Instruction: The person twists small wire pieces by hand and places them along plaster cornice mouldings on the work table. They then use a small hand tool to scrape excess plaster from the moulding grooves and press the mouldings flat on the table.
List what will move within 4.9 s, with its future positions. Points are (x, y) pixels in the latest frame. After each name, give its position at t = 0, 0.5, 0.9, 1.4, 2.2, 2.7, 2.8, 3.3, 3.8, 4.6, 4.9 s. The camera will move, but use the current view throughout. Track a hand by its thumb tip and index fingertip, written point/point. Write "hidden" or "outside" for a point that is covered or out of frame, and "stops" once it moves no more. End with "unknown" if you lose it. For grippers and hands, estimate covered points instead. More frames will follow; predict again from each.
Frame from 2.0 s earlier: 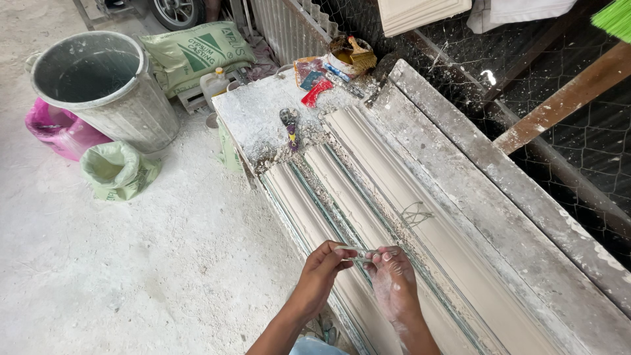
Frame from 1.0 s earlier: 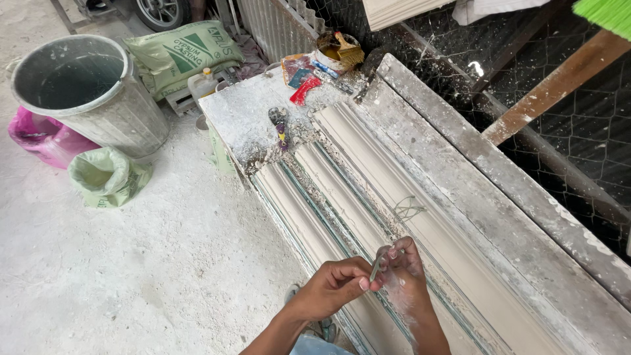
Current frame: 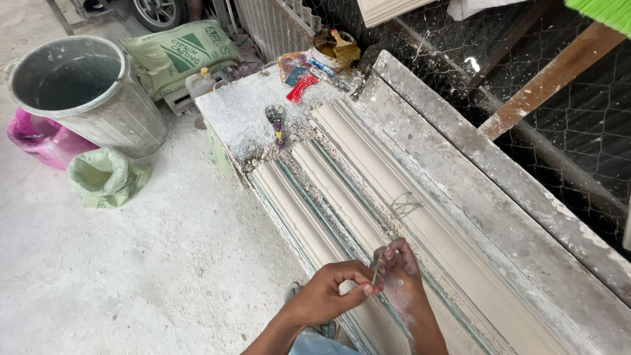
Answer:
small twisted wire piece: (377, 266) (352, 259) (372, 267) (360, 260) (416, 294) (415, 289) hidden hidden hidden hidden hidden
bunch of wire loops: (404, 206) (404, 206) (404, 206) (404, 206) (404, 206) (409, 211) (407, 214) (396, 278) outside outside outside
left hand: (371, 291)/(374, 294) (342, 230)/(336, 231) (354, 261)/(363, 270) (358, 242)/(356, 235) (390, 219)/(385, 213) (390, 217)/(389, 210) (384, 221)/(389, 211) (378, 276)/(382, 270) outside unknown
right hand: (382, 270)/(389, 257) (357, 278)/(366, 278) (388, 267)/(393, 268) (369, 275)/(373, 277) (424, 290)/(424, 283) (414, 283)/(412, 277) (415, 276)/(416, 268) (387, 282)/(382, 279) outside outside outside

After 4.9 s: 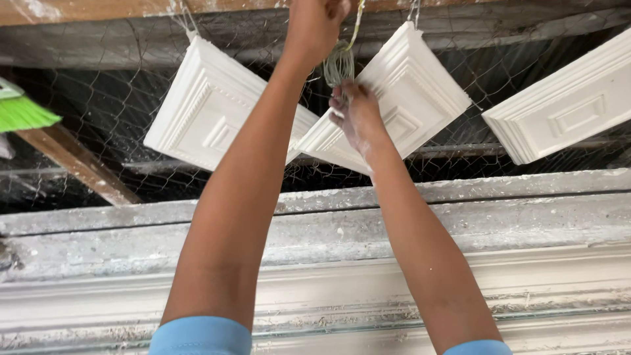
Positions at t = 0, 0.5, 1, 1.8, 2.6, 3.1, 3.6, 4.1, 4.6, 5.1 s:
putty knife with purple and yellow handle: outside outside outside outside outside outside outside outside (6, 341) outside
left hand: (344, 2)/outside outside outside outside outside outside outside outside outside/(46, 354) outside
right hand: (347, 80)/(340, 81) (336, 303)/(328, 301) outside outside (7, 343)/(8, 322) outside (40, 323)/(63, 309) (25, 320)/(44, 316) (44, 309)/(51, 317) (50, 315)/(61, 320)

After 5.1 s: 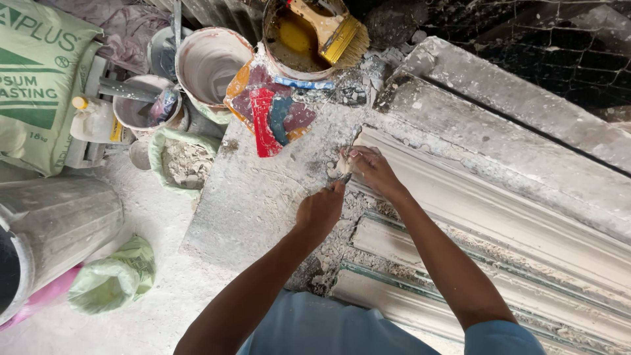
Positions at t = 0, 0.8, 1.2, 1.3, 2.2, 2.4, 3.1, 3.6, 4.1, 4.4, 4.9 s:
putty knife with purple and yellow handle: (344, 179) (343, 172) (341, 174) (343, 171) (342, 178) (343, 170) (328, 170) (318, 195) (333, 173) (337, 171) (337, 165)
left hand: (334, 198)/(333, 188) (333, 187)/(333, 176) (334, 190)/(333, 183) (338, 185)/(336, 180) (329, 199)/(331, 184) (334, 187)/(334, 178) (325, 178)/(320, 181) (324, 181)/(322, 190) (325, 189)/(320, 173) (324, 189)/(324, 176) (329, 175)/(326, 177)
right hand: (353, 153)/(345, 153) (362, 147)/(355, 142) (364, 143)/(365, 126) (364, 144)/(366, 126) (344, 182)/(362, 139) (346, 179)/(364, 135) (383, 160)/(397, 140) (385, 142)/(395, 129) (357, 158)/(354, 148) (345, 156)/(338, 153) (354, 155)/(340, 147)

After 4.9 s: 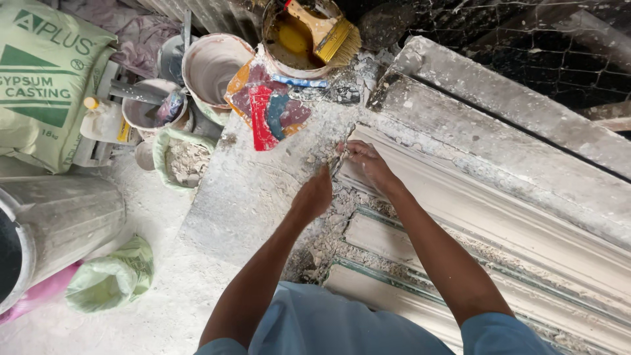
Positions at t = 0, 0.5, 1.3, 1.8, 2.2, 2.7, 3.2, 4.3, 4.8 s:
putty knife with purple and yellow handle: (334, 167) (335, 167) (333, 166) (344, 152) (340, 156) (341, 152) (338, 159) (331, 150) (336, 164)
left hand: (326, 176)/(324, 178) (329, 179)/(325, 172) (326, 175)/(325, 169) (336, 163)/(336, 161) (331, 170)/(330, 164) (332, 164)/(332, 161) (328, 174)/(327, 164) (327, 142)/(324, 138) (326, 183)/(326, 168)
right hand: (350, 156)/(337, 148) (352, 154)/(349, 156) (353, 162)/(352, 165) (352, 150)/(357, 155) (359, 148)/(362, 145) (352, 147)/(359, 145) (355, 155)/(357, 147) (351, 164)/(355, 149) (359, 159)/(362, 148)

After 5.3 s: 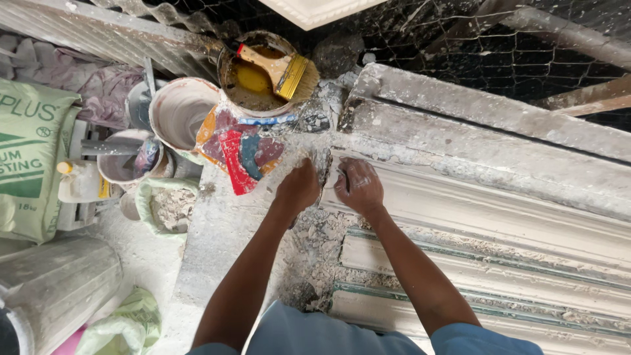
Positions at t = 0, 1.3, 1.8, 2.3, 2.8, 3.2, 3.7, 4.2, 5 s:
putty knife with purple and yellow handle: (319, 168) (303, 181) (398, 177) (364, 157) (330, 146) (354, 182) (358, 155) (334, 152) (389, 165)
left hand: (315, 175)/(307, 169) (307, 191)/(307, 189) (381, 191)/(379, 168) (356, 169)/(353, 165) (322, 153)/(318, 145) (365, 196)/(361, 190) (339, 163)/(346, 150) (311, 155)/(320, 147) (371, 161)/(371, 158)
right hand: (344, 176)/(343, 167) (345, 188)/(344, 168) (406, 190)/(403, 172) (382, 164)/(368, 153) (347, 152)/(338, 138) (384, 241)/(383, 212) (479, 233)/(496, 219) (483, 243)/(499, 228) (476, 249)/(496, 233)

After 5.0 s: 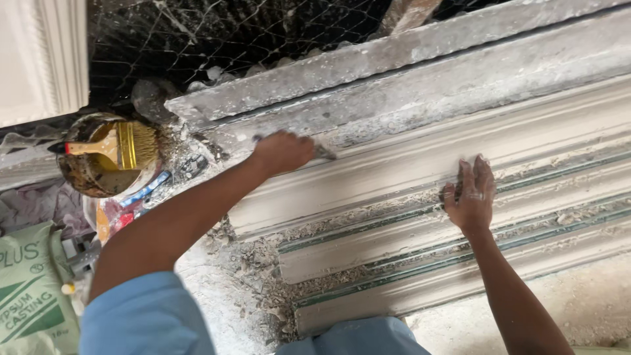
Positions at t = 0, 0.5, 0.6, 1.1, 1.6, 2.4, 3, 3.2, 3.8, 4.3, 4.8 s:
putty knife with purple and yellow handle: (315, 151) (321, 150) (385, 134) (370, 136) (404, 120) (454, 107) (561, 79) (568, 76) (614, 64) outside outside
left hand: (295, 157)/(296, 153) (307, 154)/(313, 148) (366, 135)/(365, 130) (361, 136)/(362, 129) (396, 130)/(391, 119) (443, 111)/(452, 101) (557, 88)/(546, 77) (573, 80)/(562, 65) (607, 65)/(607, 58) outside outside
right hand: (451, 185)/(463, 160) (442, 184)/(455, 160) (442, 184)/(453, 160) (425, 186)/(441, 162) (539, 161)/(553, 141) (593, 141)/(614, 120) outside outside outside outside outside

